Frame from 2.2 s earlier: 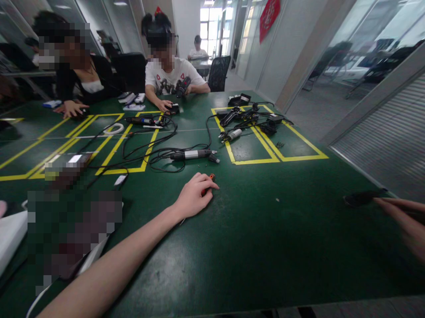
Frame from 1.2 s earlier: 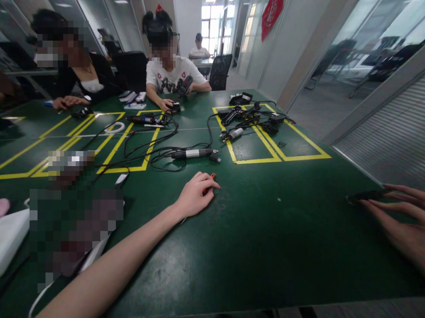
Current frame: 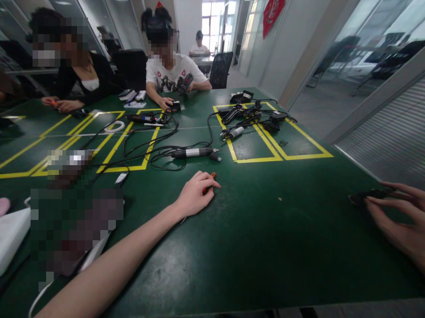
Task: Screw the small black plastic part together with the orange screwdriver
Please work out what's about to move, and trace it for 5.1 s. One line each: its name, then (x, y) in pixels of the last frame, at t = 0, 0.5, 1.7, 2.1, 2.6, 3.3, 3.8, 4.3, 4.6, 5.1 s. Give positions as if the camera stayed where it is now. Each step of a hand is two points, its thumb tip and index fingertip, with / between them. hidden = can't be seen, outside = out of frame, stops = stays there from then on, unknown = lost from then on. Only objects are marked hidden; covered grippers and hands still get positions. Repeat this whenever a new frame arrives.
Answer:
orange and black screwdriver: (211, 178) (211, 177) (211, 178) (206, 188) (207, 186) (204, 184) (203, 164) (233, 157) (235, 162) (223, 168)
small black plastic part: (363, 198) (362, 196) (363, 196) (348, 196) (247, 196) (217, 201) (217, 203) (217, 203) (215, 201) (214, 204)
left hand: (211, 188)/(220, 190) (211, 188)/(220, 190) (211, 189)/(220, 190) (210, 189)/(220, 188) (209, 188)/(219, 182) (206, 187)/(208, 170) (209, 163)/(204, 149) (232, 185)/(218, 171) (209, 205)/(222, 191) (214, 213)/(216, 206)
right hand: (365, 204)/(371, 204) (368, 210)/(365, 204) (349, 189)/(393, 193) (341, 195)/(361, 196) (243, 203)/(241, 192) (213, 214)/(209, 202) (221, 211)/(218, 186) (216, 167)/(227, 170) (221, 171)/(231, 176) (214, 179)/(229, 182)

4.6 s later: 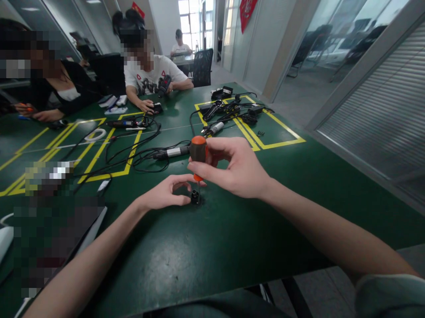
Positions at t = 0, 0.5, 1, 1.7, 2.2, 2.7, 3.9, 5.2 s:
orange and black screwdriver: (199, 157) (190, 165) (198, 170) (198, 167) (195, 166) (196, 166) (199, 169) (197, 173)
small black plastic part: (195, 197) (195, 200) (194, 201) (196, 201) (195, 201) (195, 202) (196, 202) (197, 209)
left hand: (191, 201)/(203, 187) (197, 208)/(200, 201) (198, 211)/(196, 199) (196, 211)/(197, 202) (194, 211)/(195, 199) (194, 213)/(199, 196) (196, 214)/(197, 200) (198, 222)/(199, 204)
right hand: (185, 168)/(198, 171) (181, 176)/(198, 177) (193, 183)/(203, 183) (180, 178)/(189, 175) (196, 174)/(179, 160) (194, 170)/(172, 157) (195, 166)/(173, 160) (198, 169)/(174, 161)

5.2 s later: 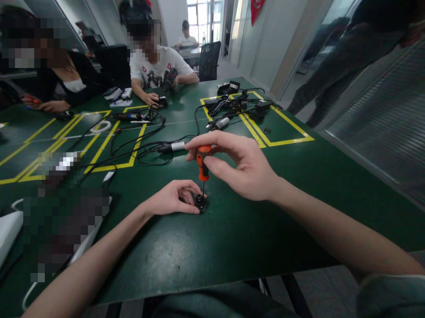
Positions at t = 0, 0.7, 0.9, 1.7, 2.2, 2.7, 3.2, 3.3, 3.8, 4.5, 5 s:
small black plastic part: (200, 202) (200, 204) (200, 203) (197, 193) stops
left hand: (201, 215)/(202, 198) (199, 207)/(200, 205) (198, 211)/(202, 200) (198, 204)/(199, 193) (199, 204)/(199, 191) (199, 203)/(201, 193) (196, 202)/(197, 194) (196, 203)/(196, 195) (195, 201)/(198, 195) (200, 206)/(200, 193) (200, 204)/(201, 189)
right hand: (205, 160)/(181, 152) (201, 162)/(173, 153) (191, 171)/(178, 156) (203, 158)/(179, 149) (203, 158)/(181, 148) (200, 162)/(178, 149) (204, 162)/(178, 148) (206, 163)/(176, 147) (201, 161)/(174, 150) (200, 164)/(179, 156) (196, 170)/(177, 159)

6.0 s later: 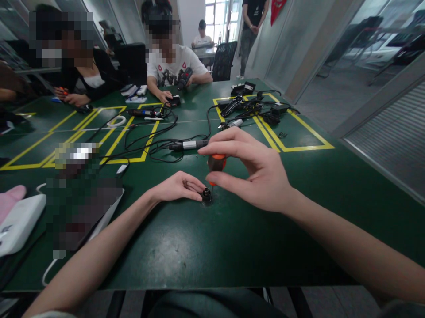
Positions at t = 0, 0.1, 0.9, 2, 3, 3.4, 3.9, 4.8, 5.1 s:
orange and black screwdriver: (216, 166) (217, 168) (217, 165) (218, 167) (225, 167) (227, 172) (221, 166) (222, 169) (219, 169)
left hand: (204, 203)/(204, 195) (205, 202)/(203, 196) (208, 206)/(210, 193) (212, 208)/(214, 190) (205, 203)/(214, 186) (210, 211)/(217, 185) (212, 208)/(211, 193) (212, 206)/(210, 195) (215, 206)/(198, 198)
right hand: (209, 174)/(195, 159) (208, 174)/(195, 161) (218, 164)/(192, 152) (210, 177)/(197, 161) (215, 180)/(220, 178) (212, 184)/(214, 179) (206, 183)/(207, 185) (208, 182)/(203, 179) (212, 185)/(202, 173)

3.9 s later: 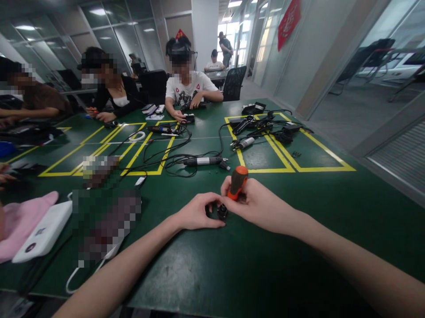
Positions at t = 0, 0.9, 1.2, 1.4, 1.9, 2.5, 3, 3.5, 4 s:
left hand: (225, 227)/(224, 210) (225, 224)/(222, 212) (228, 224)/(210, 215) (225, 223)/(205, 217) (224, 227)/(204, 219) (222, 225)/(205, 219) stops
right hand: (221, 200)/(223, 202) (223, 200)/(219, 197) (227, 203)/(217, 190) (226, 206)/(218, 194) (228, 205)/(217, 191) (226, 200)/(216, 194) stops

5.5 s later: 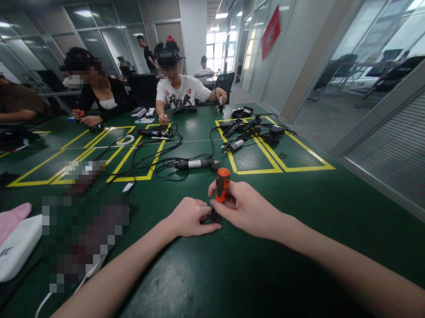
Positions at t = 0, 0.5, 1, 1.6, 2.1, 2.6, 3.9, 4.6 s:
orange and black screwdriver: (222, 186) (232, 193) (223, 189) (230, 193) (225, 188) stops

